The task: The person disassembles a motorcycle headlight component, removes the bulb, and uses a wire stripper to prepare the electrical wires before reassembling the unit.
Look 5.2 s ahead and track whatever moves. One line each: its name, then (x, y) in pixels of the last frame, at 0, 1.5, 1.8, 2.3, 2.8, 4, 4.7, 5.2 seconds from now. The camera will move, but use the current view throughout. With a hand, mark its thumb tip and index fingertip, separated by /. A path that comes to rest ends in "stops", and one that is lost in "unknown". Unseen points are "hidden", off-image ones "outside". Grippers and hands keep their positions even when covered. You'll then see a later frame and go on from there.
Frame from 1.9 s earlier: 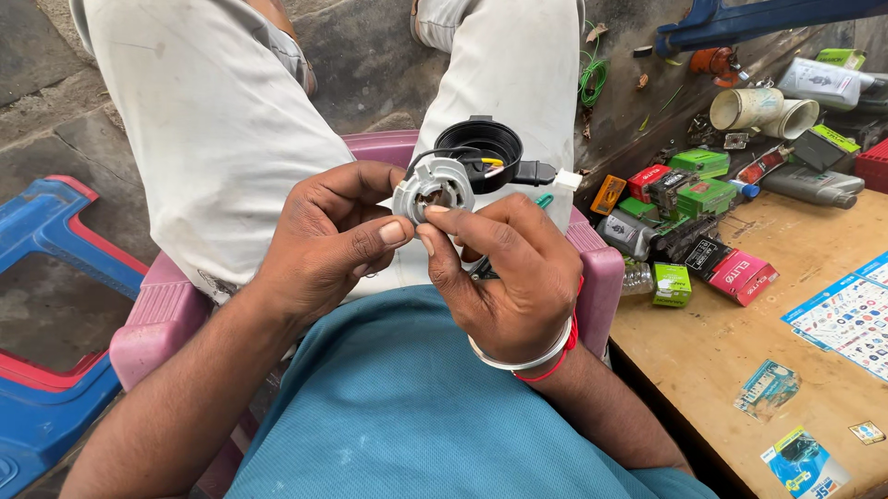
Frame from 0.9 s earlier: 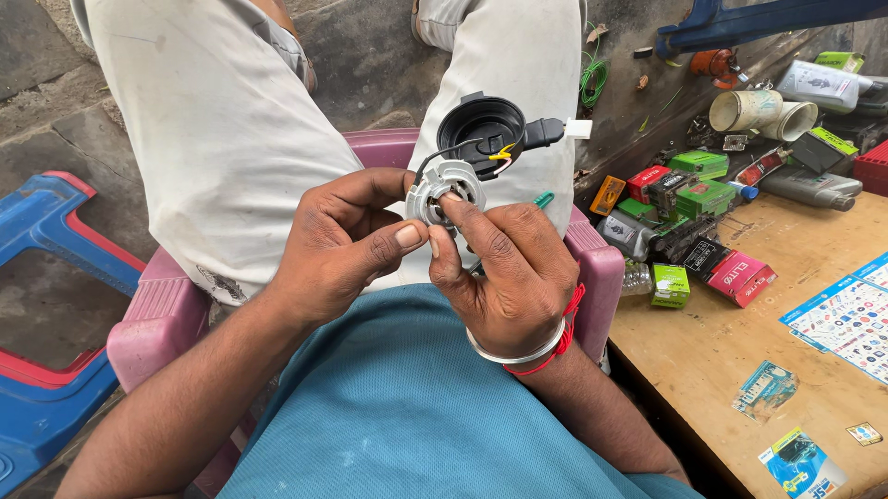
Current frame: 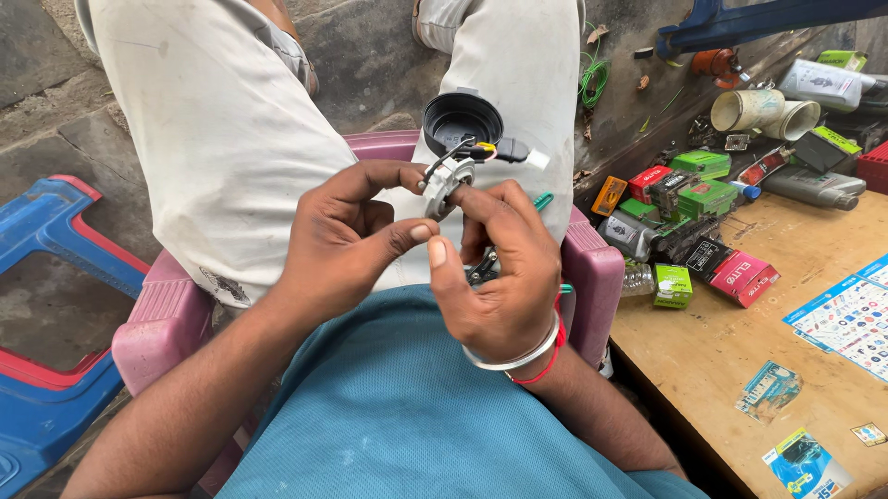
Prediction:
grey headlight bulb socket with wires and black cap: (448, 182) (361, 130) (335, 133) (371, 155) (373, 153) (388, 163) (391, 164) (360, 182)
glass headlight bulb with metal base: hidden hidden (407, 211) (400, 200) (391, 204) (413, 195) (411, 196) (403, 184)
left hand: (424, 227)/(420, 183) (319, 153)/(341, 150) (300, 150)/(300, 157) (348, 213)/(323, 188) (351, 204)/(325, 193) (349, 189)/(347, 179) (364, 194)/(348, 180) (316, 175)/(395, 131)
right hand: (437, 237)/(450, 187) (344, 245)/(364, 199) (407, 236)/(395, 191) (396, 232)/(425, 193) (380, 226)/(406, 194) (399, 217)/(414, 167) (399, 212)/(400, 160) (410, 203)/(410, 171)

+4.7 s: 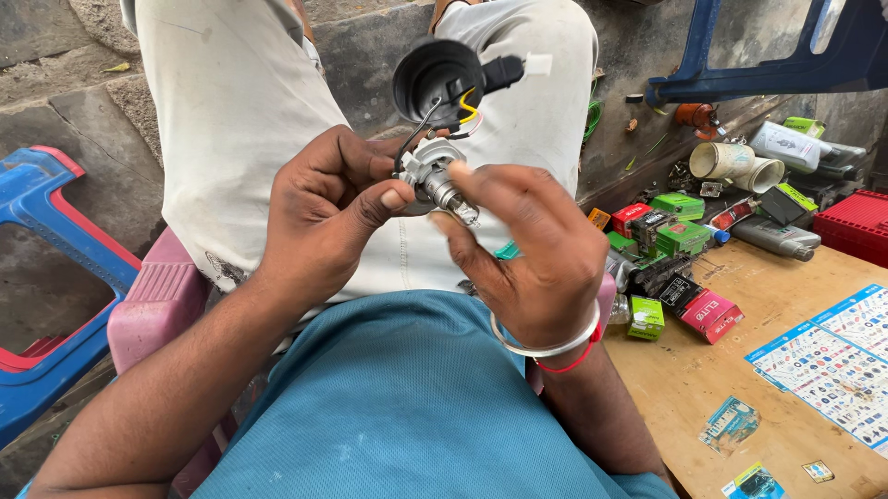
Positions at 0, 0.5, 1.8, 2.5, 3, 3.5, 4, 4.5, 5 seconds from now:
grey headlight bulb socket with wires and black cap: (430, 168) (402, 181) (369, 178) (341, 162) (342, 161) (321, 148) (309, 134) (366, 163) (365, 193)
glass headlight bulb with metal base: (454, 200) (441, 188) (391, 193) (351, 170) (360, 170) (367, 176) (375, 182) (383, 188) (383, 222)
left hand: (402, 193)/(385, 179) (370, 168)/(436, 138) (333, 138)/(411, 162) (307, 130)/(373, 151) (302, 118)/(366, 154) (290, 115)/(344, 133) (261, 106)/(330, 109) (334, 144)/(399, 107) (317, 176)/(373, 158)
right hand: (437, 213)/(452, 164) (446, 207)/(448, 177) (371, 202)/(394, 172) (324, 174)/(349, 143) (345, 180)/(368, 159) (319, 167)/(338, 153) (302, 153)/(324, 151) (375, 202)/(406, 175) (359, 242)/(403, 212)

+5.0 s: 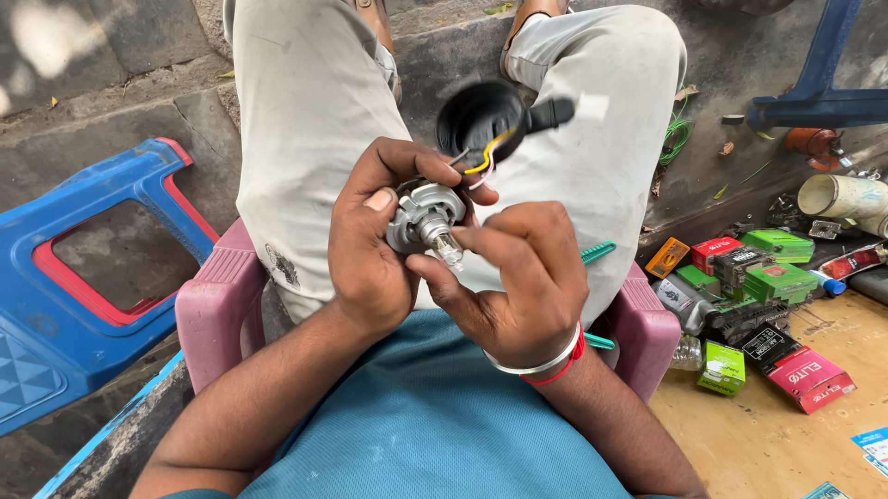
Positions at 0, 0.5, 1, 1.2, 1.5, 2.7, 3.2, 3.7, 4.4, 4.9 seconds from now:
grey headlight bulb socket with wires and black cap: (426, 212) (425, 199) (410, 187) (409, 188) (407, 181) (351, 160) (421, 192) (396, 198) (379, 207) (378, 208)
glass headlight bulb with metal base: (441, 241) (428, 221) (417, 203) (414, 204) (432, 207) hidden (445, 211) (408, 208) (405, 216) (376, 211)
left hand: (384, 193)/(438, 178) (405, 191)/(434, 187) (384, 160)/(409, 162) (389, 161)/(414, 168) (382, 141)/(417, 134) (297, 154)/(376, 139) (405, 192)/(414, 204) (335, 157)/(422, 212) (343, 155)/(403, 209) (371, 185)/(402, 197)
right hand: (416, 259)/(460, 235) (434, 239)/(437, 254) (414, 218)/(431, 223) (410, 221)/(428, 226) (411, 226)/(432, 194) (365, 177)/(364, 187) (470, 188)/(454, 250) (502, 233)/(486, 224) (378, 228)/(400, 192) (347, 224)/(386, 209)

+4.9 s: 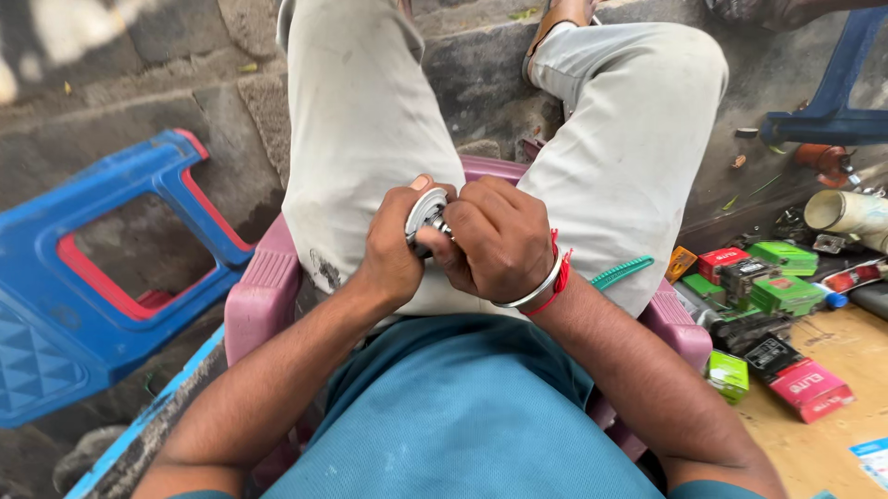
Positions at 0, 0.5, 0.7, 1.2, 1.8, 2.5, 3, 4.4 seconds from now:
grey headlight bulb socket with wires and black cap: (425, 216) (423, 202) (434, 185) (425, 183) (477, 221) (499, 236) (491, 241) (393, 225)
glass headlight bulb with metal base: (441, 225) (460, 215) hidden hidden hidden hidden hidden (403, 248)
left hand: (421, 193)/(448, 205) (408, 168)/(438, 187) (429, 177)/(443, 197) (420, 165)/(429, 186) (522, 265)/(465, 159) (528, 272)/(479, 182) (528, 269)/(474, 181) (371, 189)/(443, 228)
right hand: (412, 236)/(449, 223) (433, 167)/(462, 180) (420, 172)/(459, 182) (429, 147)/(444, 185) (464, 201)/(469, 168) (556, 162)/(492, 200) (544, 159)/(484, 207) (422, 289)/(451, 296)

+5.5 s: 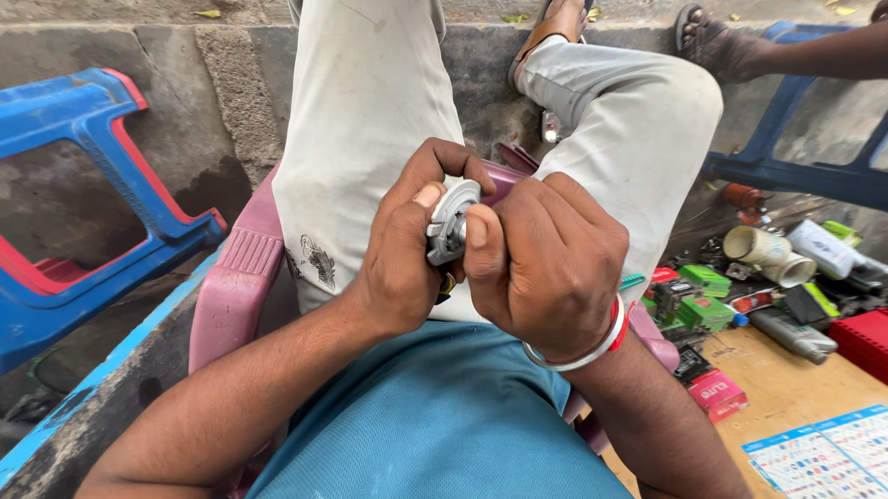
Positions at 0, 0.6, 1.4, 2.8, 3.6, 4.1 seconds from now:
grey headlight bulb socket with wires and black cap: (450, 220) (441, 194) (505, 168) (705, 19) (677, 228) (634, 265)
glass headlight bulb with metal base: (461, 229) (452, 191) hidden hidden (708, 244) (675, 278)
red-handled pliers: hidden hidden (866, 223) (584, 229) (662, 278) (616, 281)
left hand: (428, 195)/(478, 186) (408, 174)/(448, 181) (506, 157)/(529, 180) outside/(713, 41) (674, 185)/(705, 180) (622, 240)/(661, 201)
right hand: (469, 205)/(499, 232) (463, 170)/(466, 190) (647, 206)/(664, 191) (595, 202)/(591, 207) (681, 281)/(750, 229) (633, 300)/(701, 229)

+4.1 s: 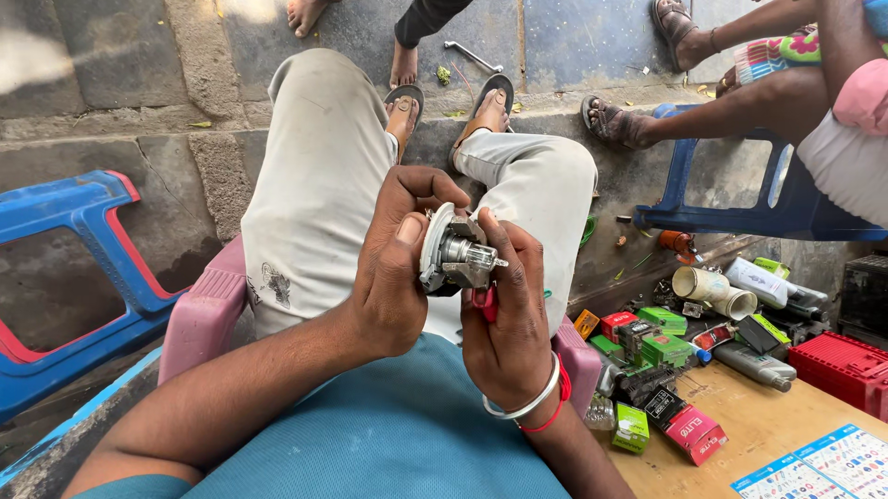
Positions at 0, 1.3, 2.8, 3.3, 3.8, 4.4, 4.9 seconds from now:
grey headlight bulb socket with wires and black cap: (437, 248) (483, 339) (513, 277) (482, 288) (485, 286) (533, 260) (545, 273)
glass headlight bulb with metal base: (473, 255) (519, 360) (537, 281) (511, 305) (519, 296) hidden hidden
red-handled pliers: (480, 287) (491, 353) (477, 324) (484, 323) (465, 323) (490, 345) (524, 359)
left hand: (412, 224)/(452, 196) (474, 318)/(522, 310) (515, 273)/(519, 245) (474, 247)/(514, 251) (469, 256)/(496, 237) (542, 297)/(538, 206) (563, 317)/(566, 199)
right hand: (481, 294)/(488, 213) (460, 344)/(503, 298) (460, 363)/(465, 290) (475, 312)/(509, 265) (460, 345)/(481, 255) (474, 360)/(456, 332) (522, 367)/(478, 265)

